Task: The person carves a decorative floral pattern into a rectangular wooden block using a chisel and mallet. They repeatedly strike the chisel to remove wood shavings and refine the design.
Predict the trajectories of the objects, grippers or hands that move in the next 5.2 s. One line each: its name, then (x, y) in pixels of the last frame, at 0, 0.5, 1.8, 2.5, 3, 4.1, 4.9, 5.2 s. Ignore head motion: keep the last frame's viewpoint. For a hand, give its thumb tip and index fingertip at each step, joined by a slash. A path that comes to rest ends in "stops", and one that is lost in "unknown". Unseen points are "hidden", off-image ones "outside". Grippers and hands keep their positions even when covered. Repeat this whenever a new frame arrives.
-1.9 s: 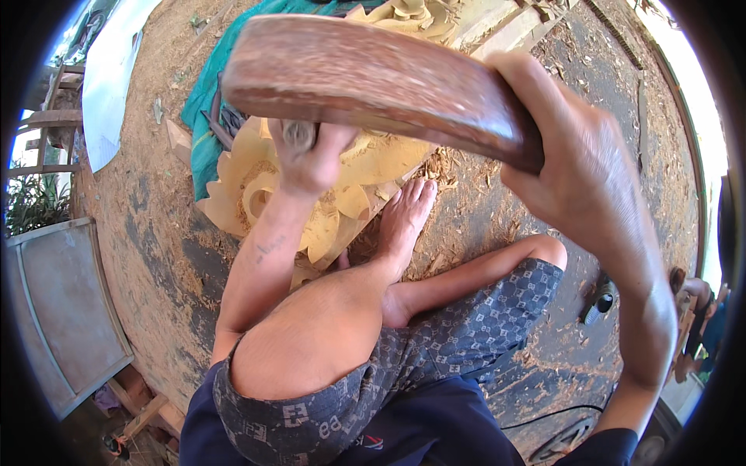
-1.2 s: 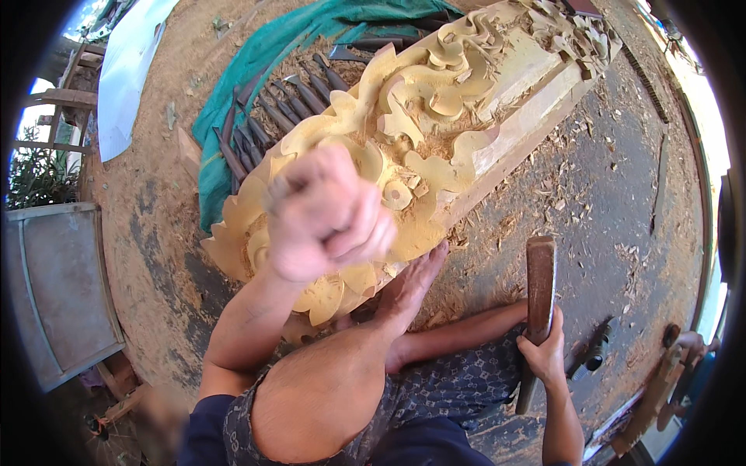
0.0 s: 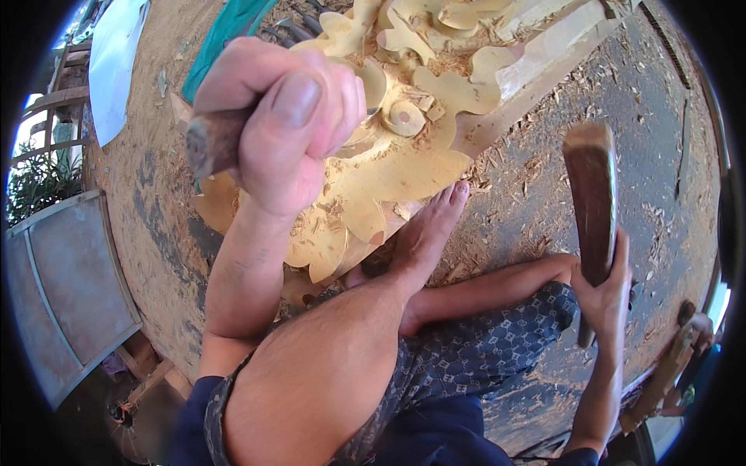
wooden mallet: (594, 216) (398, 71) (440, 53) (677, 103) hidden (539, 3) hidden hidden
wooden-handled chisel: (239, 134) hidden (287, 104) outside outside (396, 30) outside outside
left hand: (294, 87)/(315, 112) (334, 66)/(344, 88) (350, 83)/(347, 102) outside (541, 44)/(473, 79) (477, 88)/(493, 60) outside/(366, 77) outside/(394, 69)
right hand: (581, 262)/(607, 223) (624, 181)/(641, 40) (628, 173)/outside (633, 223)/(682, 143) (664, 239)/(701, 183) (627, 164)/(622, 27) (686, 252)/(708, 224) (695, 241)/(710, 223)

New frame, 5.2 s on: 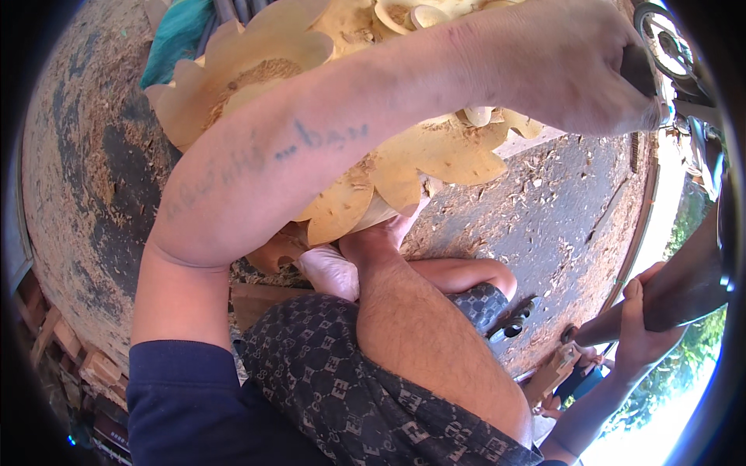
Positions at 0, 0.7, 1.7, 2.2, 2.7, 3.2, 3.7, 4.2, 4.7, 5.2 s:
wooden mallet: (688, 282) (667, 155) (691, 235) (662, 159) (696, 262) (658, 170) (693, 258) (635, 170) (519, 265) (484, 310)
wooden-handled chisel: (635, 70) (617, 85) (618, 80) (608, 78) (624, 79) (598, 81) (621, 68) (585, 78) (473, 150) (429, 177)
left hand: (641, 114)/(590, 121) (630, 131)/(606, 129) (626, 123)/(582, 122) (632, 130)/(622, 123) (646, 116)/(618, 124) (638, 127)/(604, 125) (635, 103)/(596, 121) (632, 125)/(583, 126) (539, 272)/(545, 261) (455, 257)/(449, 250)
right hand: (631, 286)/(646, 280) (646, 245)/(667, 229) (636, 269)/(667, 240) (635, 246)/(684, 211) (641, 268)/(664, 256) (624, 264)/(671, 228) (638, 267)/(664, 249) (608, 269)/(652, 223) (497, 302)/(533, 276) (499, 284)/(527, 278)

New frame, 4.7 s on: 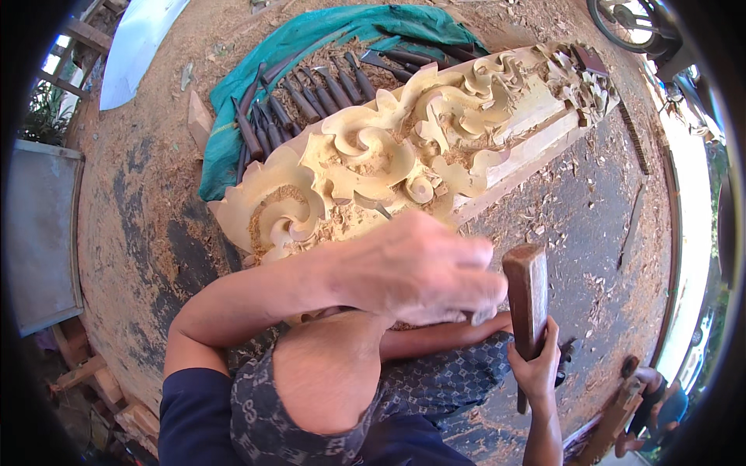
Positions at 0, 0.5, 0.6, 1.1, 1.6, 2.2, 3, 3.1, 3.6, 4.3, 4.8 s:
wooden mallet: (528, 309) (491, 354) (490, 353) (492, 368) (481, 360) (499, 373) (492, 364) (477, 355) (486, 367) (495, 373) (485, 369)
wooden-handled chisel: (394, 221) (411, 250) (409, 248) (405, 259) (405, 250) (422, 266) (407, 244) (405, 239) (405, 237) (408, 249) (407, 234)
left hand: (479, 296)/(476, 285) (445, 309)/(436, 303) (446, 310)/(435, 303) (449, 317)/(431, 312) (454, 311)/(433, 306) (461, 326)/(436, 318) (452, 312)/(428, 303) (449, 307)/(426, 298) (469, 303)/(436, 300) (448, 319)/(424, 308) (447, 309)/(422, 297)
right hand: (513, 348)/(544, 315) (507, 330)/(526, 316) (505, 327)/(525, 315) (500, 317)/(515, 321) (498, 317)/(513, 312) (491, 317)/(517, 313) (496, 311)/(515, 306) (494, 310)/(512, 303) (494, 305)/(518, 298) (497, 315)/(519, 311) (493, 304)/(511, 303)

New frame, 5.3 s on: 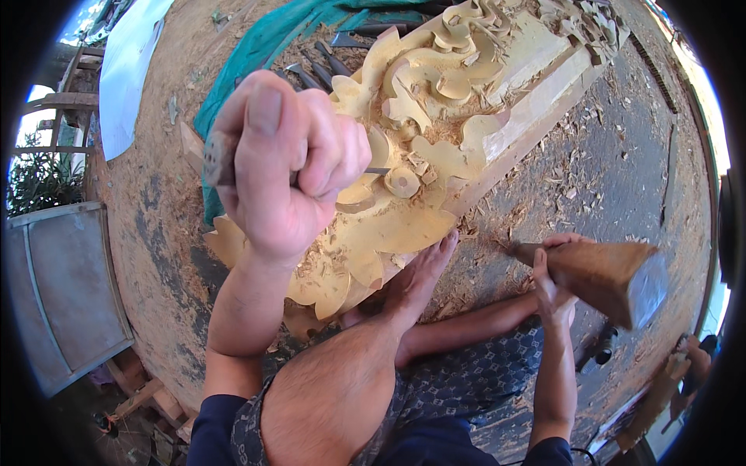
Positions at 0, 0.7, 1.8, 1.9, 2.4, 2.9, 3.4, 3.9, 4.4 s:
wooden mallet: (592, 274) (503, 152) (572, 208) (581, 214) (492, 167) (540, 181) (458, 97) (606, 186) (645, 145)
wooden-handled chisel: (297, 172) (362, 148) (320, 149) (320, 143) (335, 138) (314, 160) (312, 146) (338, 163) (345, 133)
left hand: (300, 116)/(314, 176) (430, 120)/(421, 139) (383, 100)/(353, 158) (385, 101)/(358, 154) (381, 139)/(389, 138) (371, 99)/(357, 145) (368, 120)/(375, 140) (330, 57)/(331, 134) (410, 141)/(361, 171)
right hand: (536, 249)/(564, 239) (580, 211)/(617, 130) (578, 289)/(624, 215) (580, 291)/(630, 214) (560, 248)/(582, 168) (571, 261)/(606, 183) (551, 235)/(553, 141) (564, 264)/(597, 209) (593, 256)/(627, 212)

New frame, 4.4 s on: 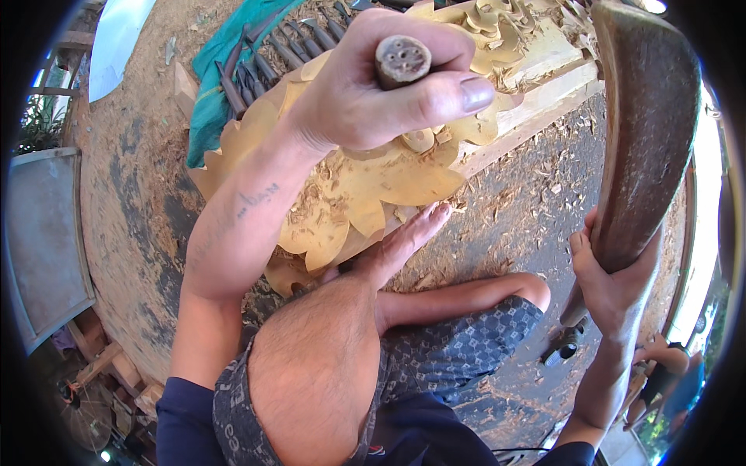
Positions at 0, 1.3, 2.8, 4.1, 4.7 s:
wooden mallet: (639, 146) (560, 53) (673, 128) (501, 335) (492, 344)
wooden-handled chisel: (402, 64) (470, 62) (408, 56) (411, 184) (414, 186)
left hand: (465, 84)/(408, 104) (519, 99)/(491, 90) (459, 60)/(446, 84) (442, 276)/(429, 262) (459, 269)/(441, 256)
right hand: (584, 234)/(617, 198) (623, 152)/(629, 61) (601, 168)/(601, 72) (510, 287)/(536, 280) (494, 282)/(523, 276)

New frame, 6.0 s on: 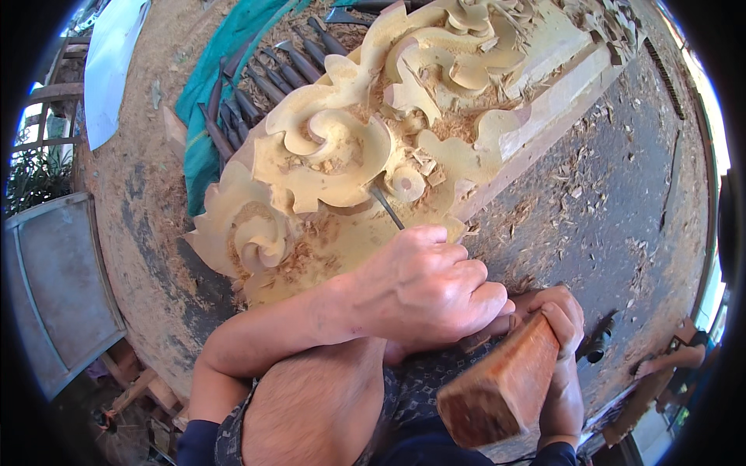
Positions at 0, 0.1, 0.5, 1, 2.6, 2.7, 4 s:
wooden mallet: (511, 379) (497, 375) (532, 378) (633, 206) (437, 137) (447, 171) (700, 107)
wooden-handled chisel: (404, 231) (407, 235) (430, 279) (304, 205) hidden hidden (444, 92)
left hand: (496, 307)/(455, 304) (486, 303)/(451, 301) (466, 327)/(446, 328) (400, 173)/(383, 199) (392, 194)/(406, 160) (399, 193)/(411, 157) (504, 175)/(505, 143)
right hand: (507, 312)/(539, 305) (501, 310)/(532, 304) (498, 303)/(540, 297) (559, 256)/(601, 225) (597, 250)/(611, 160) (594, 254)/(604, 166) (660, 224)/(694, 106)

